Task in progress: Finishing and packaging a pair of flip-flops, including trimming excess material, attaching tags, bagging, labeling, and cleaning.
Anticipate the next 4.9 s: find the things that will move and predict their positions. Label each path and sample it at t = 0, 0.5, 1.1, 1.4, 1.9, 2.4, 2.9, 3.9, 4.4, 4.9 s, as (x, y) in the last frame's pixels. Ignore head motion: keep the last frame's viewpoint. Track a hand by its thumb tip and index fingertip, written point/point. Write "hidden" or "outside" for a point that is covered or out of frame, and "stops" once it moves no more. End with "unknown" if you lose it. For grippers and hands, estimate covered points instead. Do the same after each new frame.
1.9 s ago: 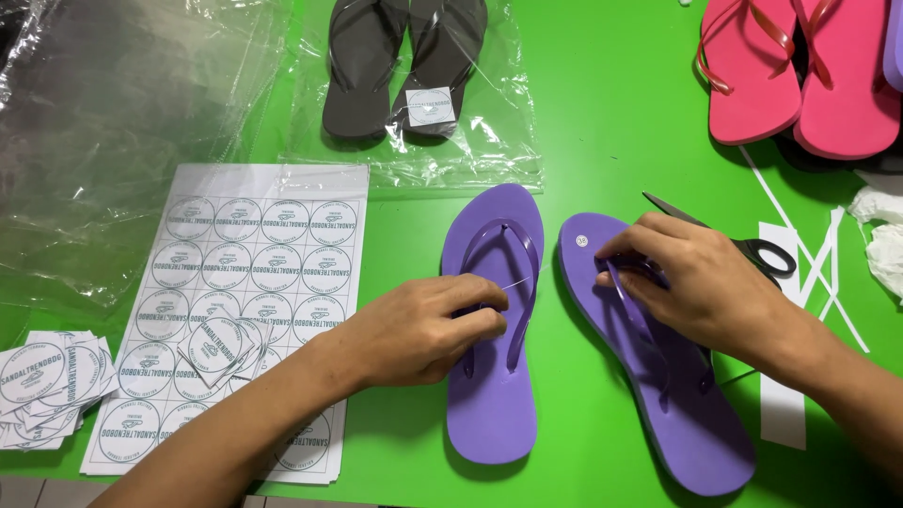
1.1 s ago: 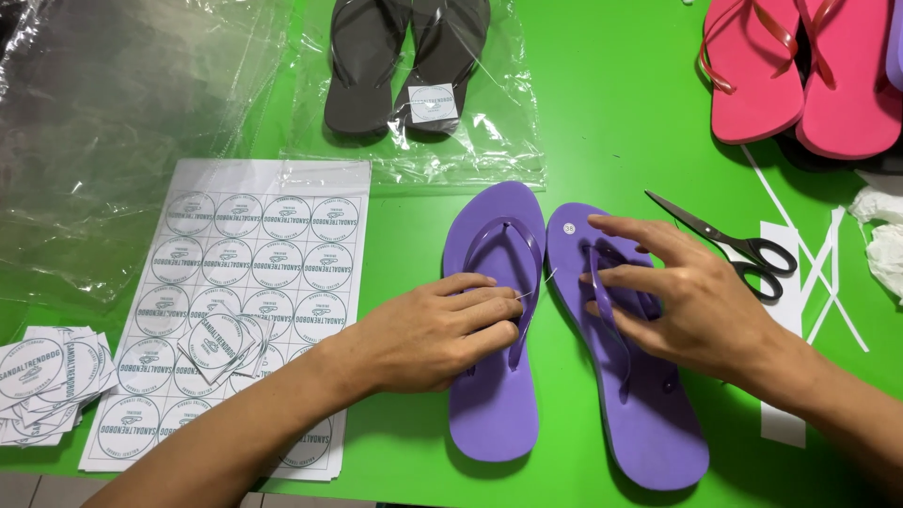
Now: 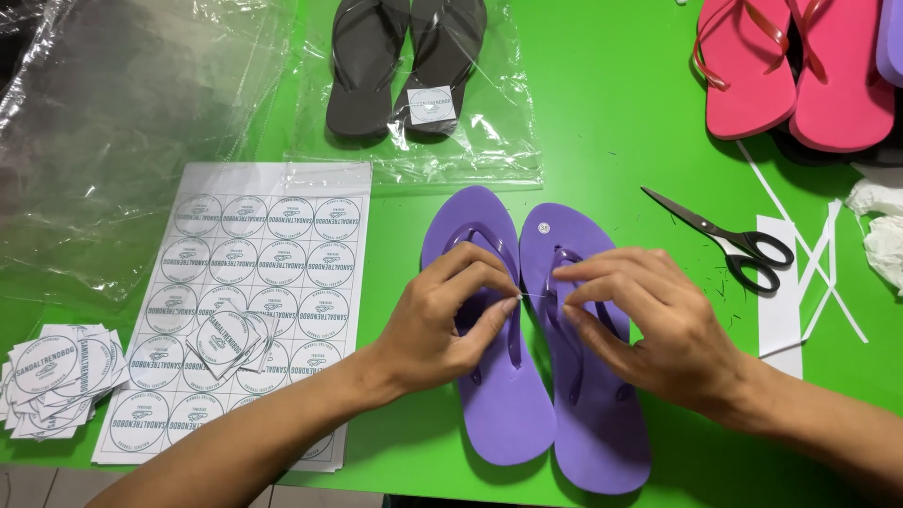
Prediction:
purple flip-flop without size sticker: (488, 327) (490, 325) (490, 326) (490, 324) (489, 323) (492, 323) (495, 322) (501, 315) (502, 314) (483, 323)
purple flip-flop with size sticker: (587, 349) (587, 348) (586, 347) (587, 344) (584, 343) (585, 341) (584, 340) (585, 333) (585, 335) (594, 316)
thin plastic tag fastener: (533, 295) (535, 296) (536, 305) (533, 301) (534, 310) (538, 309) (537, 311) (533, 315) (537, 314) (557, 299)
left hand: (512, 300)/(512, 294) (521, 301)/(520, 298) (528, 311)/(526, 306) (527, 308)/(524, 306) (527, 318)/(524, 314) (535, 316)/(530, 313) (537, 322)/(529, 316) (529, 323)/(526, 323) (528, 319)/(524, 315) (454, 289)/(487, 230)
right hand: (564, 309)/(576, 303) (544, 318)/(546, 298) (539, 314)/(546, 304) (542, 312)/(541, 303) (545, 326)/(577, 302) (546, 329)/(580, 311) (548, 328)/(581, 335) (546, 325)/(592, 329) (548, 331)/(568, 299) (610, 277)/(584, 245)

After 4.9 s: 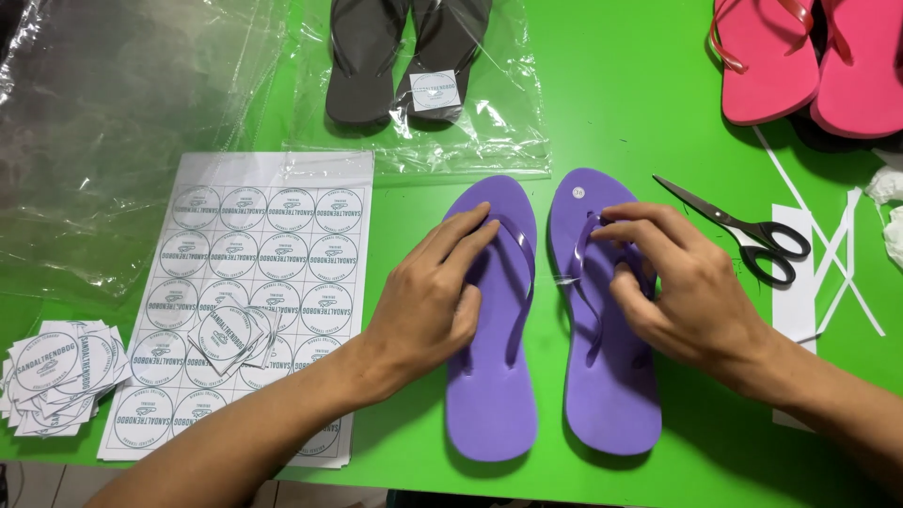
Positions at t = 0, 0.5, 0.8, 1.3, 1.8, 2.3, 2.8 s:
purple flip-flop without size sticker: (491, 319) (500, 323) (502, 323) (506, 326) stops
purple flip-flop with size sticker: (605, 312) (593, 318) (593, 318) (602, 318) (603, 327) (605, 332) (594, 315)
left hand: (461, 284)/(495, 223) (503, 284)/(507, 226) (505, 284)/(506, 226) (520, 289)/(514, 220) (521, 293)/(515, 213) (514, 307)/(531, 226) (507, 315)/(549, 230)
right hand: (622, 272)/(596, 238) (597, 283)/(586, 238) (608, 288)/(587, 245) (594, 294)/(591, 240) (598, 342)/(608, 249) (613, 308)/(596, 224) (604, 243)/(579, 220)

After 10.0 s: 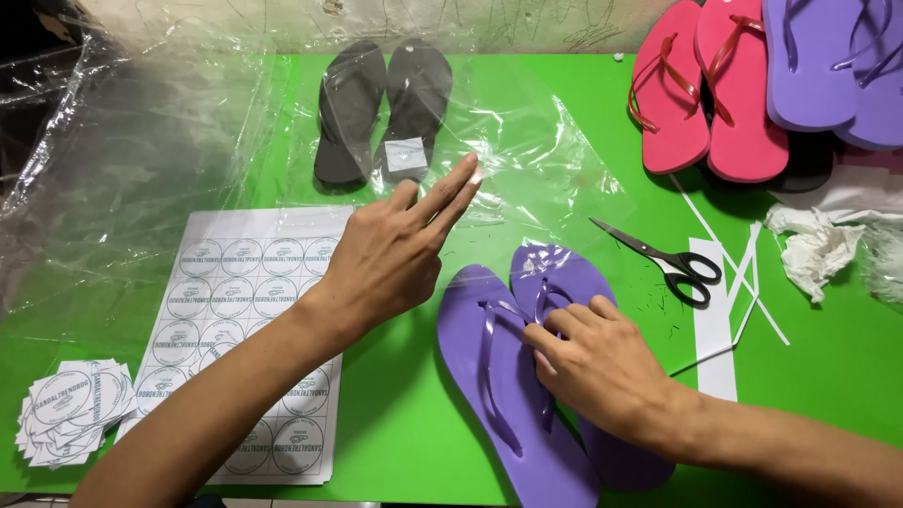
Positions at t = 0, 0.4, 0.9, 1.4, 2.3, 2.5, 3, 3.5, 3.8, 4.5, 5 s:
purple flip-flop without size sticker: (508, 388) (517, 395) (505, 288) (484, 202) (486, 166) (482, 150) (465, 177) (457, 189) (457, 189) (450, 194) (464, 189)
purple flip-flop with size sticker: (588, 367) (607, 374) (553, 252) (536, 188) (535, 160) (534, 144) (514, 171) (523, 190) (522, 188) (520, 189) (535, 182)
clear plastic bag: (487, 169) (476, 161) (471, 150) (468, 156) (508, 162) (519, 177) (517, 202) (512, 232) (501, 228) (504, 243) (520, 234)
left hand: (419, 232)/(475, 175) (372, 230)/(467, 178) (415, 250)/(509, 206) (416, 245)/(511, 207) (526, 318)/(503, 287) (548, 388)/(520, 347) (609, 386)/(597, 330) (456, 295)/(509, 254) (401, 311)/(454, 259) (405, 314)/(443, 290) (527, 431)/(510, 349)
right hand: (544, 349)/(538, 341) (572, 365)/(559, 350) (520, 236)/(519, 229) (517, 176)/(501, 153) (518, 129)/(499, 116) (515, 112)/(495, 101) (479, 135)/(476, 134) (473, 187)/(489, 138) (495, 266)/(503, 242) (507, 278)/(491, 227) (526, 271)/(519, 225)

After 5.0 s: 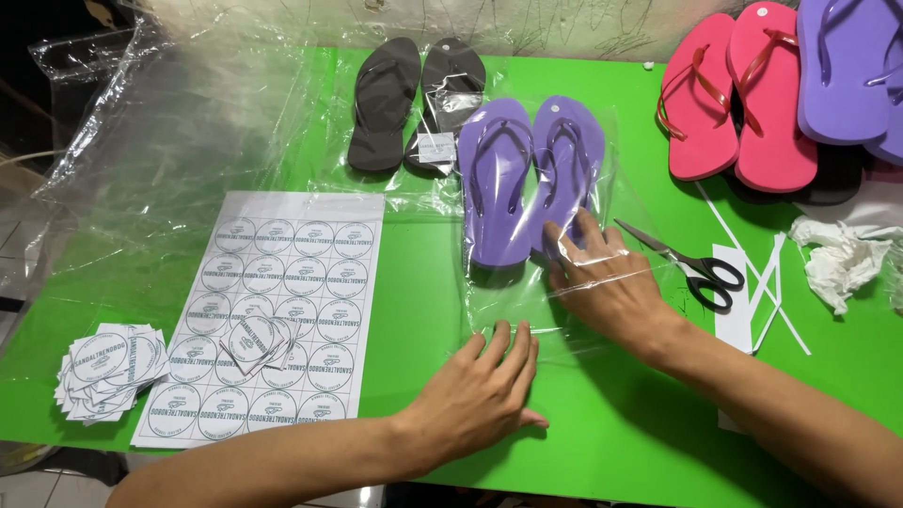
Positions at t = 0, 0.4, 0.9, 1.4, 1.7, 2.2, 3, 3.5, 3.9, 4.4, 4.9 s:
purple flip-flop without size sticker: (497, 183) (495, 181) (490, 178) (493, 180) (493, 180) (490, 192) (489, 197) (486, 236) (482, 250) stops
purple flip-flop with size sticker: (566, 181) (567, 182) (567, 181) (568, 183) (578, 186) (576, 206) (574, 208) (577, 239) (575, 257) (570, 253) (565, 246)
clear plastic bag: (550, 229) (551, 230) (548, 228) (546, 229) (548, 232) (543, 251) (542, 256) (535, 288) (531, 306) stops
left hand: (549, 421)/(535, 340) (576, 423)/(550, 328) (563, 427)/(545, 331) (560, 428)/(544, 328) (559, 427)/(548, 328) (543, 450)/(513, 410) (475, 302)/(439, 219) (434, 371)/(423, 255) (431, 182)/(426, 170) (420, 178)/(440, 136) (452, 226)/(440, 157)
right hand: (552, 267)/(548, 221) (479, 263)/(510, 193) (490, 272)/(497, 208) (518, 264)/(515, 204) (553, 269)/(532, 222) (565, 402)/(561, 391) (632, 143)/(647, 136) (630, 155)/(639, 138) (620, 167)/(619, 149) (625, 169)/(614, 150) (611, 192)/(612, 163)

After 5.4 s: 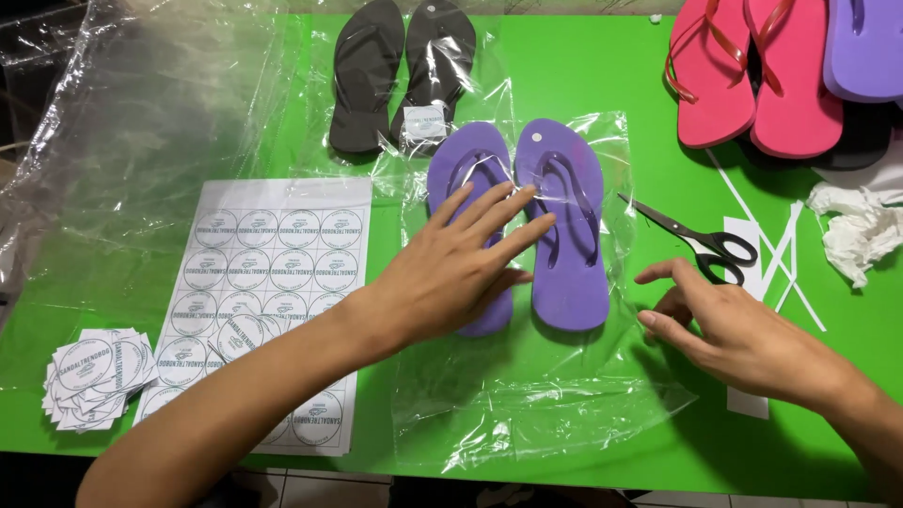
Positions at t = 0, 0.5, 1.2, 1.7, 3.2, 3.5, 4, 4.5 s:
clear plastic bag: (525, 289) (539, 293) (540, 300) (537, 300) (537, 300) (537, 300) (538, 303) (540, 313)
square paper logo label: hidden hidden hidden hidden (555, 403) (599, 406) (624, 378) (591, 353)
left hand: (531, 277)/(553, 217) (616, 192)/(613, 169) (563, 284)/(596, 213) (294, 363)/(306, 319) (521, 402)/(525, 413) (581, 398)/(575, 408) (505, 400)/(522, 375) (561, 341)/(547, 363)
right hand: (641, 323)/(639, 287) (672, 342)/(672, 330) (662, 278)/(663, 247) (657, 278)/(668, 254) (623, 383)/(638, 385) (616, 394)/(618, 386) (655, 390)/(670, 383) (592, 374)/(577, 370)

